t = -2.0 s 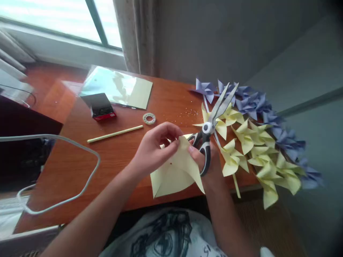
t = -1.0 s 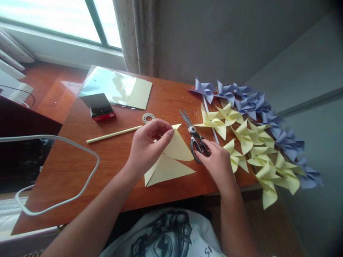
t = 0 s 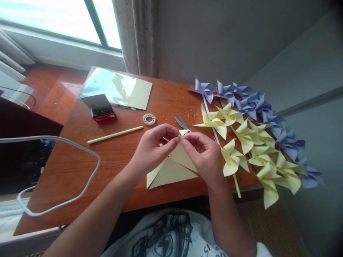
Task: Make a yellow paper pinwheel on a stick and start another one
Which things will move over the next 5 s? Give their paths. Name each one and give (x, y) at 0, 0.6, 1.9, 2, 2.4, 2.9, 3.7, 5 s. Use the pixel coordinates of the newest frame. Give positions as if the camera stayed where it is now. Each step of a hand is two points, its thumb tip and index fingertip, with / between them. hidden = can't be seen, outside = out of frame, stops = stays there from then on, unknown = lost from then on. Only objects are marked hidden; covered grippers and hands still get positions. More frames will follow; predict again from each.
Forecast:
yellow paper square with diagonal cuts: (169, 158) (170, 160) (172, 148) (174, 147) (179, 147) (176, 151) (168, 157) (165, 162)
left hand: (183, 140)/(180, 139) (184, 142)/(182, 142) (172, 130)/(171, 127) (170, 128)/(167, 123) (172, 127)/(167, 120) (172, 127)/(167, 120) (174, 132)/(171, 132) (184, 137)/(183, 138)
right hand: (183, 141)/(181, 141) (186, 142)/(184, 142) (197, 142)/(197, 141) (201, 141)/(202, 141) (208, 144)/(209, 141) (204, 145)/(205, 142) (204, 141)/(204, 140) (185, 137)/(180, 138)

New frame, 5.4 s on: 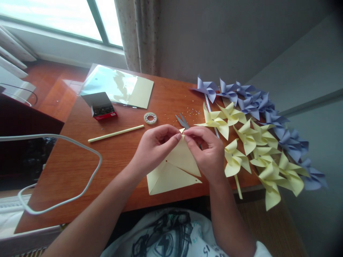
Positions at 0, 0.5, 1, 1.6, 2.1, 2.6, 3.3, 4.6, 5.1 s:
yellow paper square with diagonal cuts: (167, 162) (168, 162) (168, 162) (168, 162) (167, 162) (168, 165) (170, 161) (173, 164) (174, 162)
left hand: (186, 139)/(185, 138) (185, 140)/(185, 139) (185, 140)/(185, 139) (185, 140)/(182, 142) (181, 139)/(181, 142) (180, 139)/(182, 142) (182, 139)/(181, 141) (178, 136)/(181, 137) (179, 137)/(181, 138)

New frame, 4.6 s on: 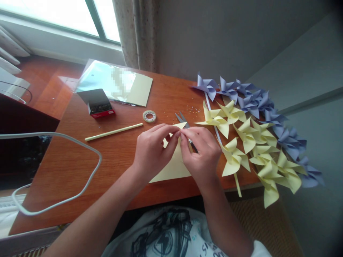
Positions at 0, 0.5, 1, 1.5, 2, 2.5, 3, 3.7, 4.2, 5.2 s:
black-and-white handled scissors: (186, 125) (186, 125) (186, 125) (186, 125) (186, 125) (186, 125) (186, 125) (190, 132) (199, 139) (195, 143)
left hand: (178, 134)/(181, 136) (179, 135)/(181, 137) (181, 138)/(184, 139) (181, 138)/(184, 140) (184, 138)/(185, 141) (189, 140)/(185, 140) (185, 138)/(182, 141) (184, 136)/(181, 139) (184, 136)/(182, 139) (182, 140)/(186, 137)
right hand: (185, 136)/(178, 134) (188, 137)/(180, 135) (186, 135)/(185, 137) (187, 136)/(186, 138) (188, 136)/(187, 139) (188, 137)/(187, 139) (197, 135)/(194, 135) (196, 146)/(199, 144) (192, 159)/(202, 145) (192, 158)/(204, 144)

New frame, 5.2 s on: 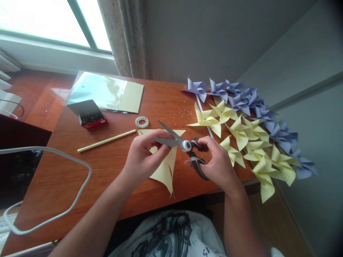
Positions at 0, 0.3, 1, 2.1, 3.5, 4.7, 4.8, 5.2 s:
yellow paper square with diagonal cuts: (166, 161) (166, 162) (162, 160) (160, 165) (163, 167) (173, 147) stops
black-and-white handled scissors: (186, 146) (186, 146) (190, 124) (184, 135) (178, 130) stops
left hand: (172, 145)/(176, 141) (173, 144)/(177, 142) (174, 139)/(171, 143) (176, 141)/(169, 142) (175, 142)/(173, 145) (165, 131)/(165, 130) (165, 132)/(165, 128) (166, 132)/(166, 123)
right hand: (185, 161)/(195, 146) (185, 162)/(195, 147) (190, 139)/(187, 143) (191, 150)/(193, 146) (180, 151)/(177, 149) (206, 137)/(202, 141) (208, 137)/(205, 141) (207, 140)/(204, 145)

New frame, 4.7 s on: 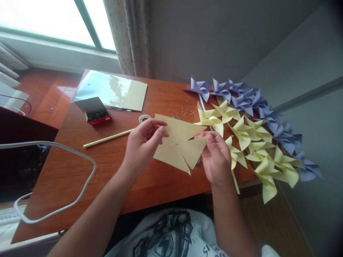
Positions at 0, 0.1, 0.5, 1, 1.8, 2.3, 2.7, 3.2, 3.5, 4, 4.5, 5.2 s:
yellow paper square with diagonal cuts: (176, 144) (179, 143) (178, 145) (172, 143) (167, 150) (167, 156) (164, 160) (161, 160) (150, 169) (151, 169) (166, 159) (165, 158)
left hand: (168, 128)/(169, 127) (169, 129)/(169, 125) (169, 129)/(169, 120) (165, 125)/(162, 127) (172, 135)/(170, 139) (173, 138)/(175, 141) (178, 139)/(177, 141) (177, 139)/(177, 141) (177, 137)/(176, 139) (172, 136)/(173, 138) (176, 141)/(178, 143) (179, 135)/(176, 140)
right hand: (209, 135)/(204, 139) (211, 135)/(207, 139) (210, 138)/(207, 143) (202, 138)/(201, 141) (190, 133)/(189, 133) (176, 134)/(173, 135) (182, 137)/(176, 136) (179, 139)/(176, 139) (182, 137)/(178, 137) (174, 144)/(172, 145) (181, 138)/(174, 137) (181, 140)/(173, 136)

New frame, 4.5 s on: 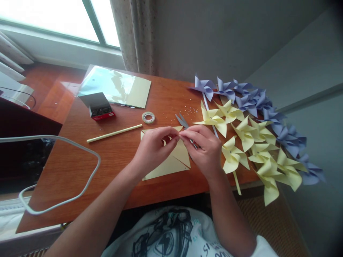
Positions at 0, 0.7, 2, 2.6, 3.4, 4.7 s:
left hand: (179, 139)/(181, 141) (183, 133)/(180, 138) (185, 137)/(181, 138) stops

